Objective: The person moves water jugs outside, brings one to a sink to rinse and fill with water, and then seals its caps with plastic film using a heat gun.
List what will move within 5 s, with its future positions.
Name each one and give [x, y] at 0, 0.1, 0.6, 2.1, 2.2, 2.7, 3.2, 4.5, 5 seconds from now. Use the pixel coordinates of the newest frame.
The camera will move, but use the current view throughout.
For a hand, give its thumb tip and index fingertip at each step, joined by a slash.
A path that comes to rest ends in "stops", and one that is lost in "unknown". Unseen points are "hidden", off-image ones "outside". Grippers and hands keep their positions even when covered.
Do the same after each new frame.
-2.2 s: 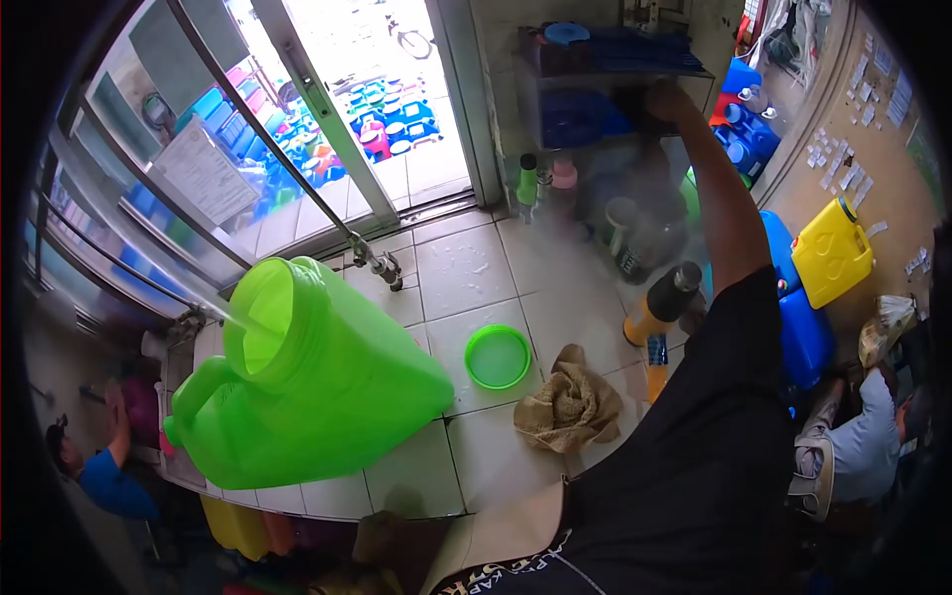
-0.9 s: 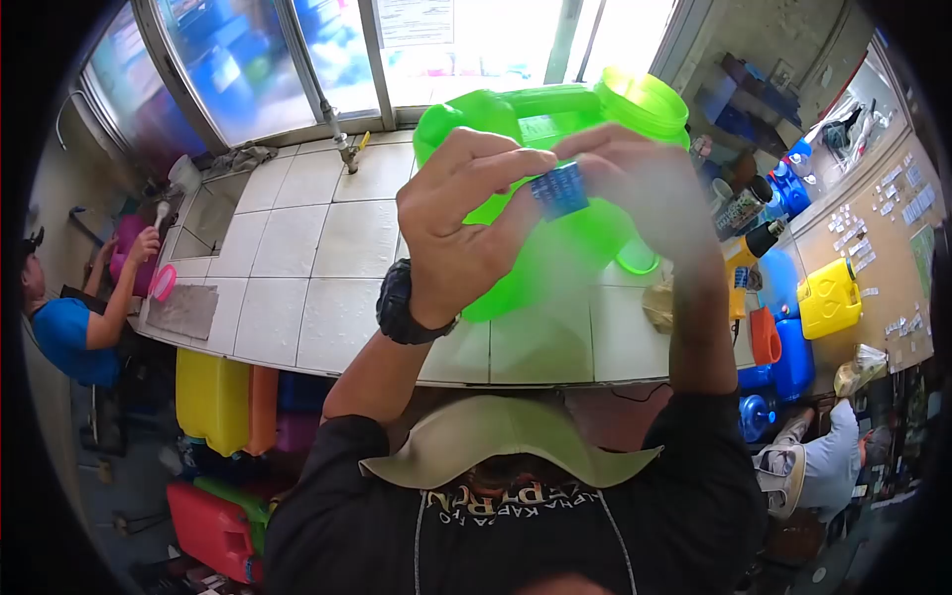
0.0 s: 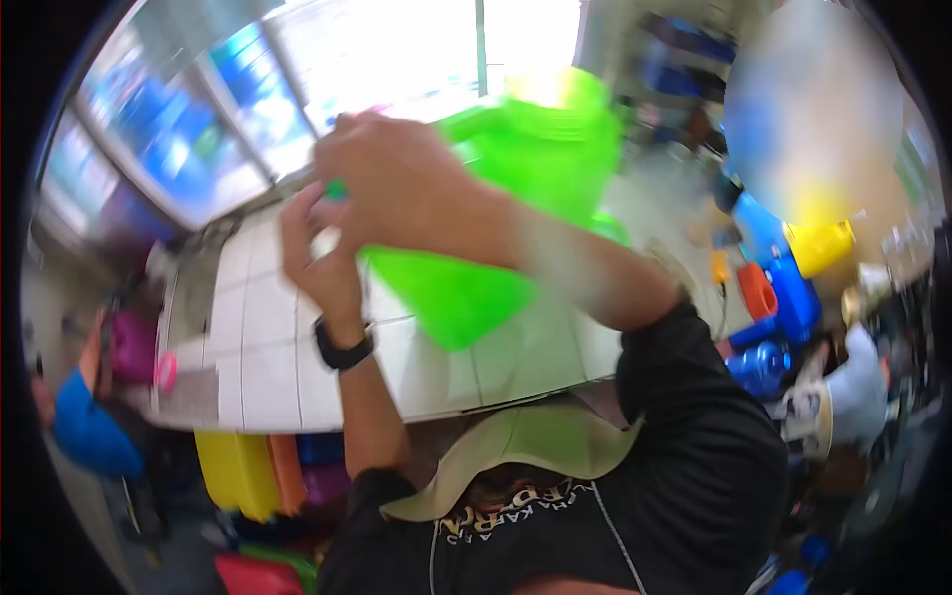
blue plastic shrink seal: [336, 189] [335, 194] [336, 193] [347, 193] [343, 196] [343, 197] [343, 197] [360, 182] [355, 184]
yellow and black heat gun: [720, 250] [720, 250] [713, 211] [574, 93] [576, 91] [574, 93] [583, 101] [711, 223] [711, 220]
left hand: [352, 207]/[322, 187] [345, 207]/[323, 189] [336, 212]/[306, 185] [359, 202]/[309, 157] [348, 207]/[308, 155] [344, 212]/[330, 158] [337, 209]/[324, 165] [364, 209]/[362, 179] [383, 207]/[351, 152]
right hand: [342, 207]/[355, 178] [494, 173]/[499, 139] [719, 220]/[712, 229] [580, 144]/[648, 110] [581, 146]/[650, 113] [579, 148]/[649, 117] [585, 153]/[645, 126] [717, 227]/[716, 237] [617, 217]/[619, 212]

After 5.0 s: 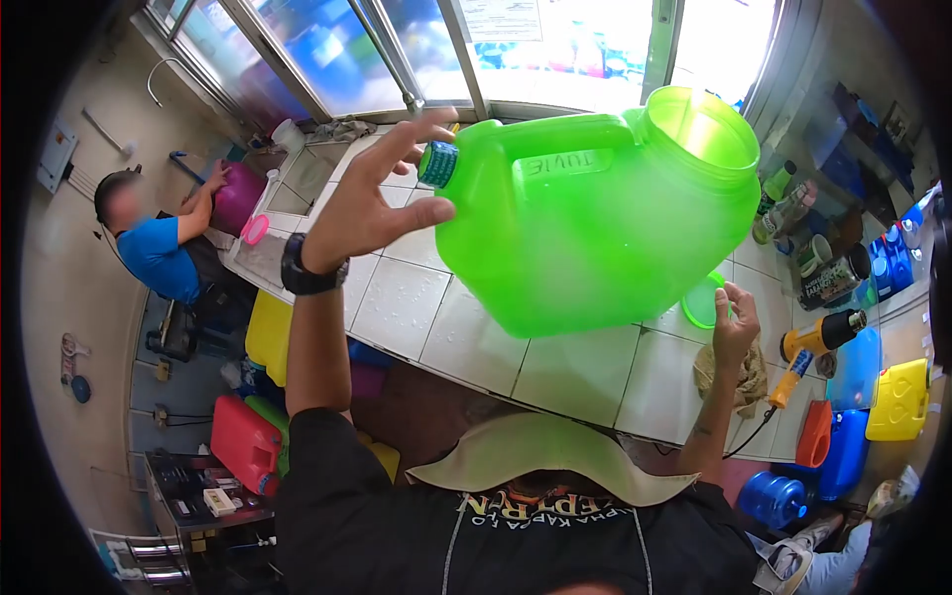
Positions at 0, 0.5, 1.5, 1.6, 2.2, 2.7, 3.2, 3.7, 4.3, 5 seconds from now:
green plastic water jug: [592, 220] [593, 220] [624, 185] [594, 191] [651, 223] stops
blue plastic shrink seal: [437, 164] [444, 156] [608, 25] [608, 25] [608, 25] [608, 25] hidden hidden hidden hidden
blue plastic shrink seal: hidden hidden hidden hidden hidden [704, 304] [670, 348] [681, 299] [671, 300] [660, 301]
left hand: [455, 198]/[447, 127] [447, 158]/[441, 147] [543, 159]/[553, 158] [548, 177]/[552, 177] [604, 334]/[600, 318] [663, 356]/[658, 355] [658, 346]/[656, 350] [658, 323]/[655, 331] [686, 326]/[663, 294] [669, 314]/[654, 293]
right hand: [725, 292]/[730, 286] [708, 265]/[708, 255] [707, 269]/[737, 238] [730, 264]/[741, 246] [866, 168]/[875, 175] [718, 322]/[723, 312] [678, 354]/[677, 346] [690, 314]/[689, 303] [670, 311]/[680, 291] [663, 305]/[666, 285]

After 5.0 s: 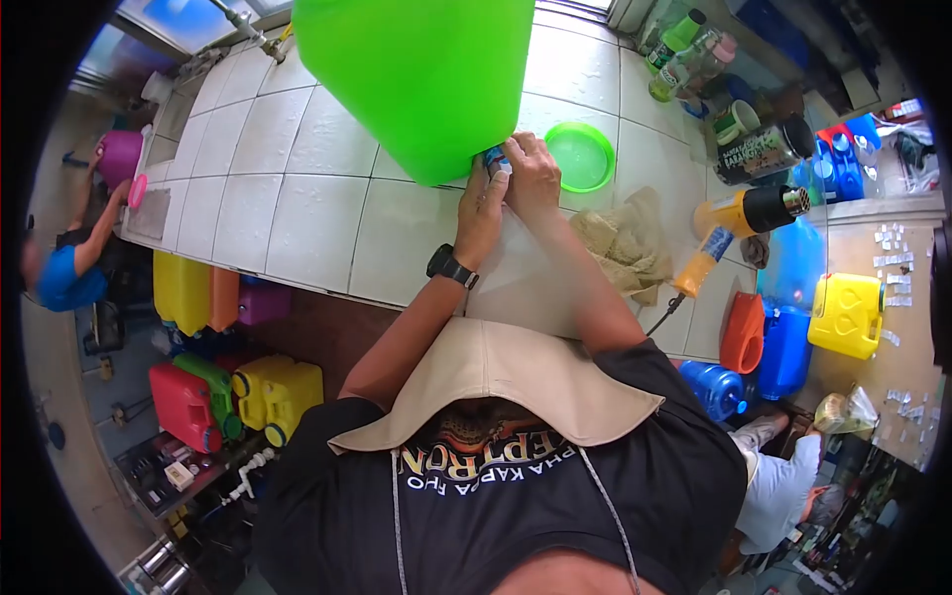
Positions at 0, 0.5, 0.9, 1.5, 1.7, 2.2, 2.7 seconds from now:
yellow and black heat gun: [732, 220] [732, 220] [732, 220] [733, 212] [689, 170] [630, 156] [627, 156]
left hand: [503, 173]/[488, 150] [497, 169]/[492, 145] [491, 164]/[500, 144] [481, 164]/[497, 145] stops
right hand: [506, 165]/[503, 138] [513, 174]/[520, 138] [745, 257]/[761, 252] [719, 227]/[696, 228] [675, 205]/[695, 205] [633, 196]/[663, 185] [631, 195]/[662, 185]

